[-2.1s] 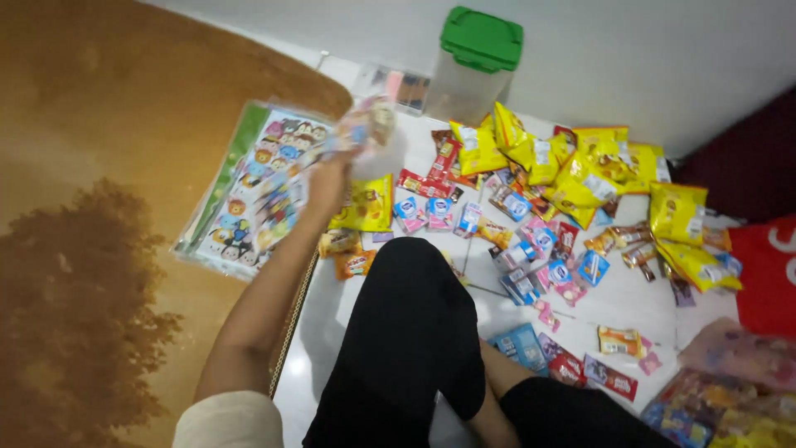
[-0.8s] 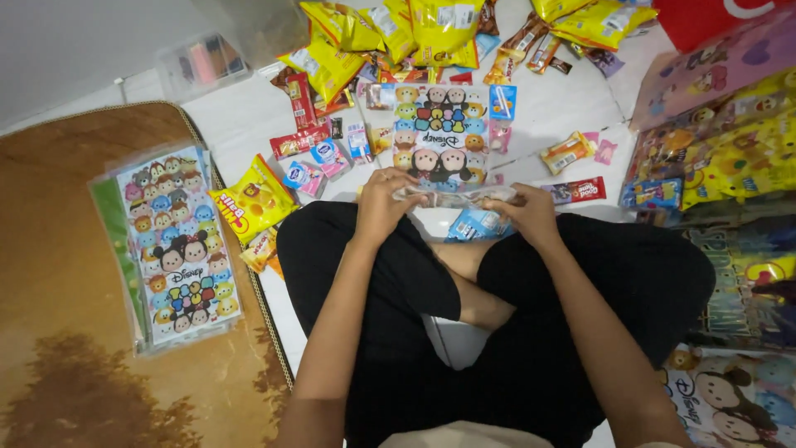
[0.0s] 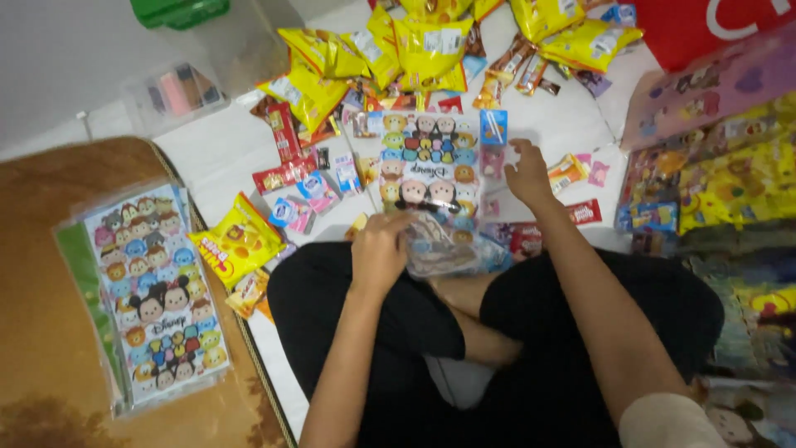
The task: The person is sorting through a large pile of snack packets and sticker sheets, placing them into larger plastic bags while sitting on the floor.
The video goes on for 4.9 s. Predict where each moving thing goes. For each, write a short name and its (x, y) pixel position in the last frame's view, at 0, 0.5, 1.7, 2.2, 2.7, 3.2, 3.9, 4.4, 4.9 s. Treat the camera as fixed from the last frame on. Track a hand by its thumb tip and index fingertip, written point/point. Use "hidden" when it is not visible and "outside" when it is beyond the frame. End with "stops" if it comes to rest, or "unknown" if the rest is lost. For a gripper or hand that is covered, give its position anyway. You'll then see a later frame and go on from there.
Disney Tsum Tsum plastic gift bag: (430, 180) (423, 172) (394, 215) (378, 212) (396, 226) (381, 207) (405, 221) (404, 225) (396, 229)
small blue and pink milk carton: (494, 127) (495, 151) (482, 239) hidden hidden hidden hidden hidden hidden
red and purple cookie packet: (516, 239) (516, 239) (516, 239) (516, 239) (516, 239) (516, 239) (516, 239) (538, 215) (594, 152)
left hand: (405, 232)/(417, 219) (400, 227)/(415, 209) (465, 287)/(467, 254) (449, 213)/(476, 196) (412, 217)/(432, 195) (348, 177)/(363, 150) (340, 175)/(337, 142) (346, 194)/(354, 183) (314, 213)/(351, 212)
right hand: (508, 170)/(510, 143) (487, 165)/(505, 132) (469, 259)/(480, 223) (480, 233)/(479, 200) (469, 195)/(470, 179) (487, 142)/(484, 120) (519, 147)/(515, 141) (498, 229)/(492, 216) (609, 152)/(636, 139)

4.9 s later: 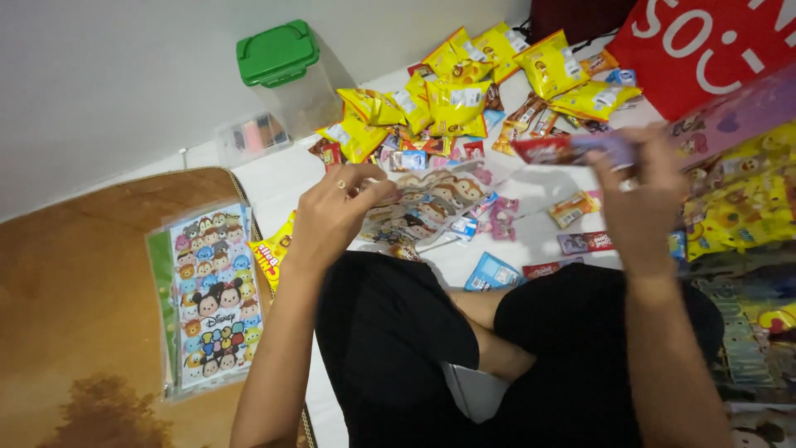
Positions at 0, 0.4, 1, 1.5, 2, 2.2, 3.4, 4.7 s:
Disney Tsum Tsum plastic gift bag: (423, 205) (406, 202) (363, 206) (340, 212) (378, 185) (371, 184) (369, 189) (353, 179)
red and purple cookie packet: (572, 151) (503, 136) (390, 142) hidden hidden hidden hidden hidden
long red wafer packet: (324, 200) (324, 200) (324, 200) (324, 200) (324, 200) (324, 200) (324, 200) (216, 101)
left hand: (364, 192)/(391, 188) (356, 187)/(368, 194) (330, 184)/(327, 190) (308, 186)/(301, 190) (273, 237)/(272, 232) (294, 304)/(282, 295) (370, 191)/(354, 188) (214, 110)/(206, 95)
right hand: (588, 154)/(605, 142) (519, 135)/(528, 121) (401, 134)/(397, 120) (336, 184)/(340, 173) (423, 150)/(418, 144) (423, 162)/(416, 159) (401, 177)/(397, 179) (414, 179)/(401, 179)

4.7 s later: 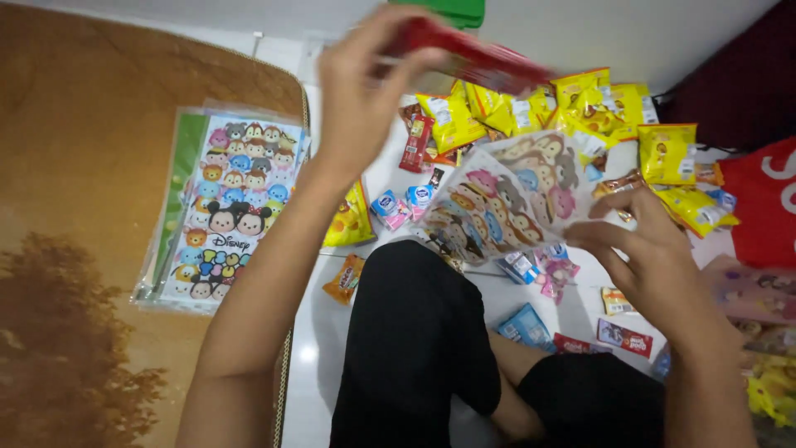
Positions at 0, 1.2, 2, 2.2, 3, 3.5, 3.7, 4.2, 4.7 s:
Disney Tsum Tsum plastic gift bag: (504, 202) (486, 175) (562, 120) (517, 145) (532, 162) (551, 203) (553, 200) (619, 224) (582, 298)
left hand: (442, 60)/(440, 34) (454, 138)/(459, 141) (539, 255)/(531, 229) (523, 263)/(516, 223) (516, 253)/(512, 225) (510, 242)/(520, 242) (509, 245)/(517, 239) (504, 270)/(500, 248) (532, 291)/(532, 260)
right hand: (584, 243)/(567, 235) (477, 257)/(492, 243) (628, 270)/(658, 219) (600, 288)/(626, 241) (588, 243)/(599, 235) (591, 244)/(589, 248) (590, 243)/(587, 248) (540, 303)/(564, 278) (551, 331)/(580, 301)

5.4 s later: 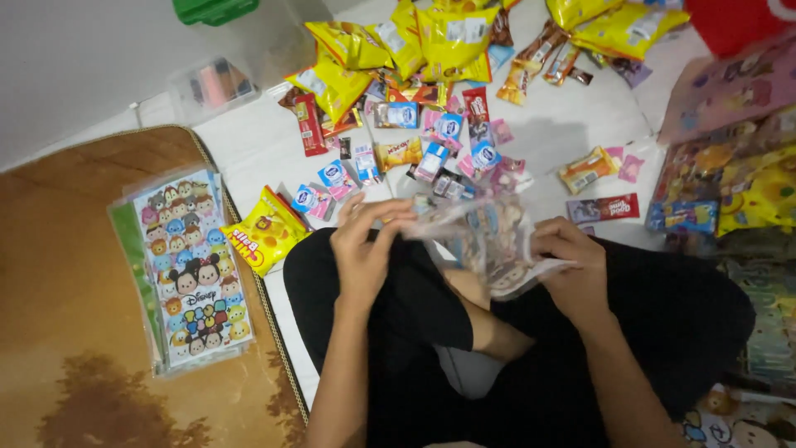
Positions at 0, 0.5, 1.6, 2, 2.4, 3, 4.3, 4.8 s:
Disney Tsum Tsum plastic gift bag: (483, 239) (464, 265) (440, 208) (435, 194) (432, 198) (437, 210) (441, 227) (443, 213)
yellow Chiki Balls snack bag: (456, 37) (456, 37) (456, 37) (449, 28) (454, 67) (617, 79) (519, 219) hidden
left hand: (410, 217)/(410, 207) (395, 240)/(395, 232) (376, 185)/(367, 176) (365, 178)/(360, 171) (372, 174)/(370, 167) (387, 197)/(386, 184) (393, 197)/(385, 175) (386, 185)/(379, 167)
right hand: (517, 248)/(528, 256) (521, 273)/(516, 270) (532, 202)/(525, 161) (460, 50)/(464, 17) (468, 73)/(468, 38) (579, 134)/(637, 31) (500, 256)/(561, 215) (489, 270)/(532, 191)

